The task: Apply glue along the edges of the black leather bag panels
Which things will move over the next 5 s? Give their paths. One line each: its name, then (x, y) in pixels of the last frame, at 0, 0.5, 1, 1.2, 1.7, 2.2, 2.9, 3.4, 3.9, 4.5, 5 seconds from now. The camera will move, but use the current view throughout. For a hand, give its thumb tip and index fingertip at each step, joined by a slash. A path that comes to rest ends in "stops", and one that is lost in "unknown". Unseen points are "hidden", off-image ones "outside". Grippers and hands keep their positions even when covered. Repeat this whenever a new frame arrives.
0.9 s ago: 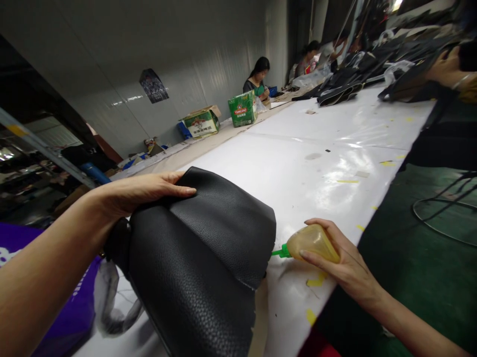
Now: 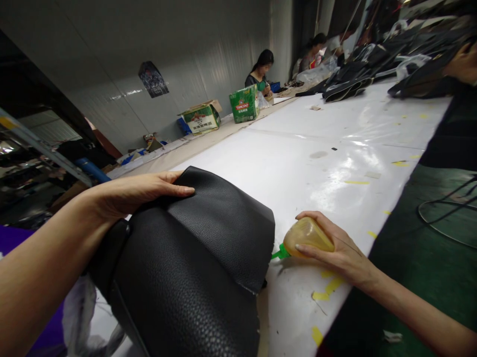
black leather bag with gold clasp: (188, 268) (189, 260) (188, 253) (187, 252) (187, 250) (187, 250) (188, 259) (188, 262) (188, 263) (189, 263) (188, 259)
glue squeeze bottle with green nozzle: (306, 240) (305, 232) (303, 227) (297, 211) (293, 207) (291, 206) (302, 242) (304, 237) (307, 246) (307, 238) (301, 234)
right hand: (296, 241)/(299, 221) (295, 233)/(297, 214) (295, 227)/(296, 211) (289, 215)/(293, 199) (287, 210)/(290, 195) (285, 210)/(288, 195) (294, 240)/(295, 222) (297, 241)/(299, 223) (300, 249)/(302, 227) (300, 242)/(301, 221) (295, 239)/(297, 221)

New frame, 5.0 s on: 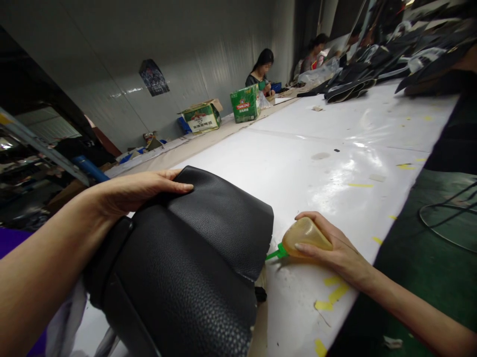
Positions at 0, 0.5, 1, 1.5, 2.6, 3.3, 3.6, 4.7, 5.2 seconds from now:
black leather bag with gold clasp: (183, 266) (184, 260) (184, 260) (183, 263) (170, 296) (173, 304) (182, 291) hidden (189, 308)
glue squeeze bottle with green nozzle: (304, 239) (300, 222) (298, 224) (305, 237) hidden hidden outside outside (456, 317)
left hand: (197, 188)/(205, 180) (200, 188)/(207, 181) (198, 187)/(207, 181) (198, 187)/(204, 179) (104, 293)/(128, 245) (125, 285)/(142, 260) (132, 276)/(145, 255) unknown
right hand: (298, 244)/(300, 225) (292, 226)/(296, 207) (289, 225)/(292, 209) (298, 235)/(298, 220) unknown

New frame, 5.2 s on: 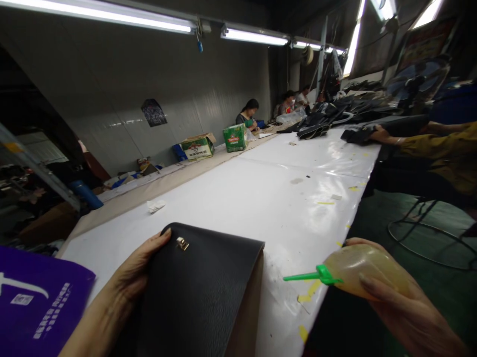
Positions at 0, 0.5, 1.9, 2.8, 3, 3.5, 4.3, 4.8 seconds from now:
black leather bag with gold clasp: (201, 296) (205, 289) stops
glue squeeze bottle with green nozzle: (359, 271) (303, 234) (294, 233) (294, 236) (291, 237) (293, 229) (293, 226) (293, 224)
left hand: (177, 238)/(179, 235) (185, 230)/(194, 230) (184, 231)/(192, 228) (184, 231)/(193, 232) (184, 231)/(192, 232) (185, 231)/(194, 232) stops
right hand: (355, 275)/(351, 244) (296, 241)/(305, 218) (290, 241)/(288, 218) (293, 244)/(288, 223) (289, 245)/(286, 225) (285, 230)/(294, 218) (286, 229)/(295, 214) (286, 226)/(295, 217)

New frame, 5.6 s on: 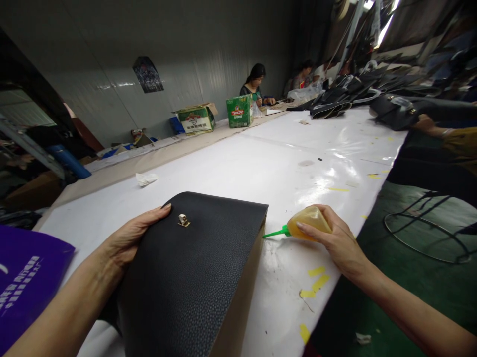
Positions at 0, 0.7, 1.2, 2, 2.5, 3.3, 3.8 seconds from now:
black leather bag with gold clasp: (191, 276) (190, 274) (190, 271) (191, 269) (192, 265) stops
glue squeeze bottle with green nozzle: (308, 223) (305, 229) (305, 218) (305, 218) (314, 231) (315, 209) (309, 213)
right hand: (299, 223)/(307, 215) (298, 230)/(303, 221) (298, 219)/(307, 211) (299, 217)/(305, 210) (307, 227)/(309, 223) (306, 211)/(317, 195) (300, 216)/(312, 200)

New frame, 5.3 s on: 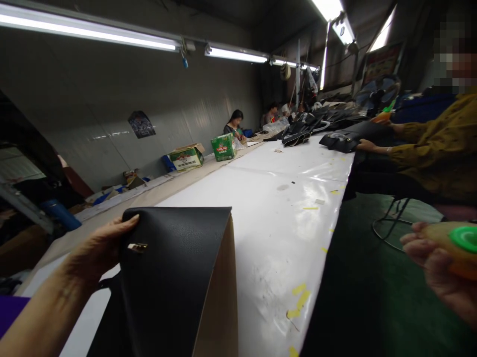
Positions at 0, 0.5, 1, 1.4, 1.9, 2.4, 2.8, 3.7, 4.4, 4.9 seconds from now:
black leather bag with gold clasp: (177, 283) (175, 296) (191, 299) (188, 297) (189, 300) (187, 303) (187, 304) (187, 305) (189, 296) (187, 306)
glue squeeze bottle with green nozzle: hidden hidden hidden (272, 242) (272, 253) (271, 251) (272, 260) (278, 270) (271, 244) (272, 270)
left hand: (146, 227)/(148, 217) (141, 265)/(143, 250) (174, 253)/(176, 244) (172, 254)/(175, 244) (172, 253)/(175, 243) (170, 254)/(173, 244) stops

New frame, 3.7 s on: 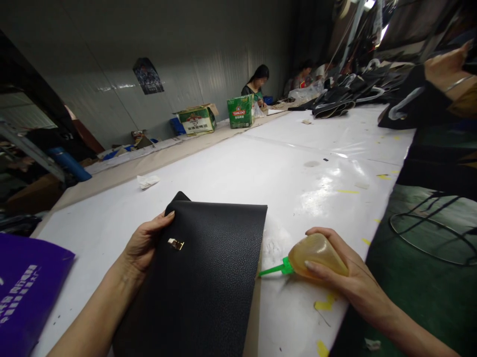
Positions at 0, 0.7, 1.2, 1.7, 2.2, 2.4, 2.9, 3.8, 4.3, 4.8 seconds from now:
black leather bag with gold clasp: (198, 280) (200, 270) (197, 279) (195, 291) (195, 297) (195, 299) (195, 303) stops
glue squeeze bottle with green nozzle: (315, 258) (305, 225) (306, 256) (314, 313) (314, 329) (318, 298) (323, 340) (323, 310) (329, 343) (329, 343)
right hand: (308, 255)/(311, 233) (298, 228)/(305, 212) (300, 258)/(304, 239) (305, 301)/(303, 271) (306, 316)/(303, 284) (309, 303)/(311, 275) (311, 324)/(309, 286) (314, 323)/(316, 285) (317, 338)/(315, 293) (320, 340)/(316, 293)

